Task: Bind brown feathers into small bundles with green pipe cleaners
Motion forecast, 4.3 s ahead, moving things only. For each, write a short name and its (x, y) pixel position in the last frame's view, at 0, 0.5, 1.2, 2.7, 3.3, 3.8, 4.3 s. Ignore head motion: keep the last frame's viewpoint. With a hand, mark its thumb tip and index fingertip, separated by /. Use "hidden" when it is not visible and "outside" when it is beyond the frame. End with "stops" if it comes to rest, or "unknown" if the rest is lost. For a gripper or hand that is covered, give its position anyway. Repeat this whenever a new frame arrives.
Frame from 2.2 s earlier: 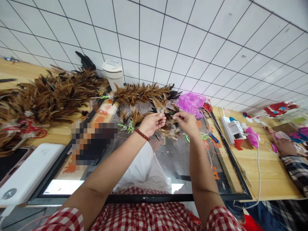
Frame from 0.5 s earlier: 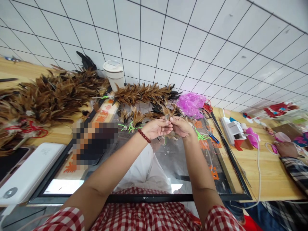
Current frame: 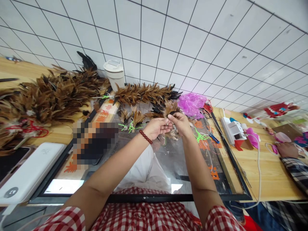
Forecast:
small bunch of brown feathers: (169, 111) (163, 110) (173, 113) (165, 111) (161, 106) (159, 106) (163, 110)
left hand: (170, 119)/(170, 122) (165, 117)/(167, 117) (172, 120)/(171, 123) (167, 117)/(166, 120) (163, 115)/(163, 118) (162, 113)/(163, 116) (167, 117)/(166, 119)
right hand: (168, 117)/(169, 117) (165, 121)/(169, 104) (170, 116)/(168, 119) (172, 114)/(174, 116) (169, 126)/(167, 127) (171, 119)/(171, 119) (172, 116)/(173, 117)

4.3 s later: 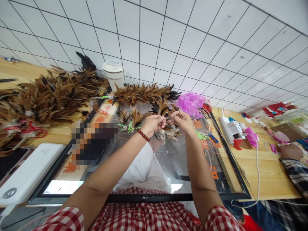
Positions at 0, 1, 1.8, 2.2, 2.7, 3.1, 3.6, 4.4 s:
small bunch of brown feathers: (162, 110) (160, 107) (163, 112) (165, 113) (156, 103) (155, 104) (160, 109) (150, 102)
left hand: (166, 117)/(166, 119) (163, 114)/(162, 116) (163, 119)/(163, 122) (164, 121)/(162, 124) (158, 111)/(159, 113) (159, 112)/(159, 113) (166, 116)/(164, 118) (155, 107)/(154, 109)
right hand: (171, 116)/(172, 117) (169, 123)/(166, 123) (167, 123)/(165, 124) (167, 122)/(166, 123) (162, 138)/(162, 138) (167, 119)/(168, 120) (165, 119)/(162, 119) (162, 126)/(162, 127)

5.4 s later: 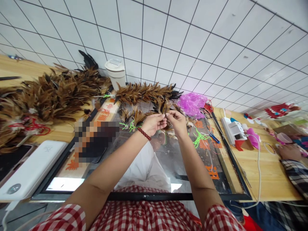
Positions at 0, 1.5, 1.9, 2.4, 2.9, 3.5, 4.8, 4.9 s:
small bunch of brown feathers: (164, 108) (166, 110) (173, 112) (163, 108) (150, 99) (163, 104) (155, 99) (155, 99)
left hand: (166, 115)/(165, 116) (168, 116)/(166, 118) (174, 122)/(173, 125) (166, 115)/(167, 117) (154, 104)/(155, 106) (162, 114)/(162, 117) (157, 109)/(158, 112) (157, 108)/(158, 111)
right hand: (167, 113)/(168, 113) (168, 118)/(169, 116) (170, 117)/(172, 122) (163, 121)/(169, 106) (160, 129)/(160, 129) (167, 123)/(166, 124) (169, 130)/(166, 131) (168, 128)/(166, 130)

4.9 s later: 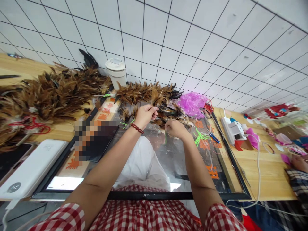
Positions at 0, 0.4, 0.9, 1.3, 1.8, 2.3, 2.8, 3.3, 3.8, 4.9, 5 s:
small bunch of brown feathers: (155, 98) (161, 106) (164, 108) (163, 105) (163, 106) (162, 106) (165, 109) (174, 112) (165, 110) (162, 107) (157, 106)
single brown feather: (166, 124) (169, 121) (171, 117) hidden hidden hidden hidden hidden hidden hidden hidden
left hand: (157, 107)/(158, 111) (165, 114)/(162, 116) (168, 115)/(166, 118) (165, 112)/(164, 114) (167, 113)/(166, 115) (167, 113)/(166, 115) (167, 117)/(167, 120) (173, 124)/(171, 127) (168, 117)/(168, 118) (167, 115)/(167, 117) (162, 112)/(163, 113)
right hand: (168, 128)/(166, 129) (172, 114)/(174, 116) (173, 111)/(176, 111) (170, 112)/(171, 113) (168, 115)/(167, 115) (169, 114)/(170, 115) (166, 115)/(169, 117) (170, 119)/(169, 123) (165, 122)/(169, 115) unknown

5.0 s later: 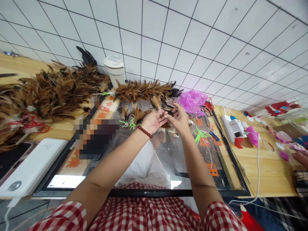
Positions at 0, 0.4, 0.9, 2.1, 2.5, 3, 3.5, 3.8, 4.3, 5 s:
small bunch of brown feathers: (157, 104) (142, 99) (133, 91) (146, 95) (148, 96) (159, 104) (165, 108) (163, 106) (161, 105) (167, 108)
single brown feather: hidden hidden hidden (161, 125) (159, 130) (171, 109) (172, 112) hidden hidden hidden
left hand: (162, 110)/(162, 111) (147, 104)/(149, 103) (141, 96)/(142, 96) (154, 101)/(154, 103) (155, 103)/(156, 105) (164, 111)/(165, 113) (170, 116)/(171, 117) (170, 114)/(168, 114) (167, 112)/(167, 113) (174, 117)/(172, 120)
right hand: (167, 115)/(171, 103) (167, 116)/(166, 112) (161, 122)/(163, 124) (168, 123)/(165, 122) (164, 139)/(160, 136) (178, 108)/(176, 106) (178, 111)/(175, 111) (171, 113)/(169, 113) (168, 119)/(169, 114) (171, 113)/(173, 116)

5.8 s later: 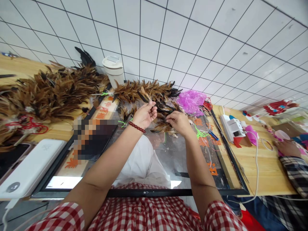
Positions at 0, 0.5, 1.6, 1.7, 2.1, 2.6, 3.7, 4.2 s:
small bunch of brown feathers: (145, 97) (146, 95) (165, 106) (161, 102) (148, 95) (150, 97) (156, 118) (173, 132)
single brown feather: (161, 126) (158, 129) (168, 113) hidden hidden hidden hidden hidden
left hand: (153, 102)/(155, 104) (153, 102)/(154, 103) (165, 116)/(165, 119) (162, 111)/(163, 114) (155, 101)/(154, 104) (156, 104)/(155, 106) (161, 126)/(159, 129) (168, 145)/(164, 146)
right hand: (168, 120)/(166, 120) (163, 129)/(160, 126) (171, 110)/(172, 112) (170, 113)/(170, 113) (174, 116)/(172, 117) (175, 119)/(176, 121) (172, 127)/(171, 125) (166, 140)/(167, 139)

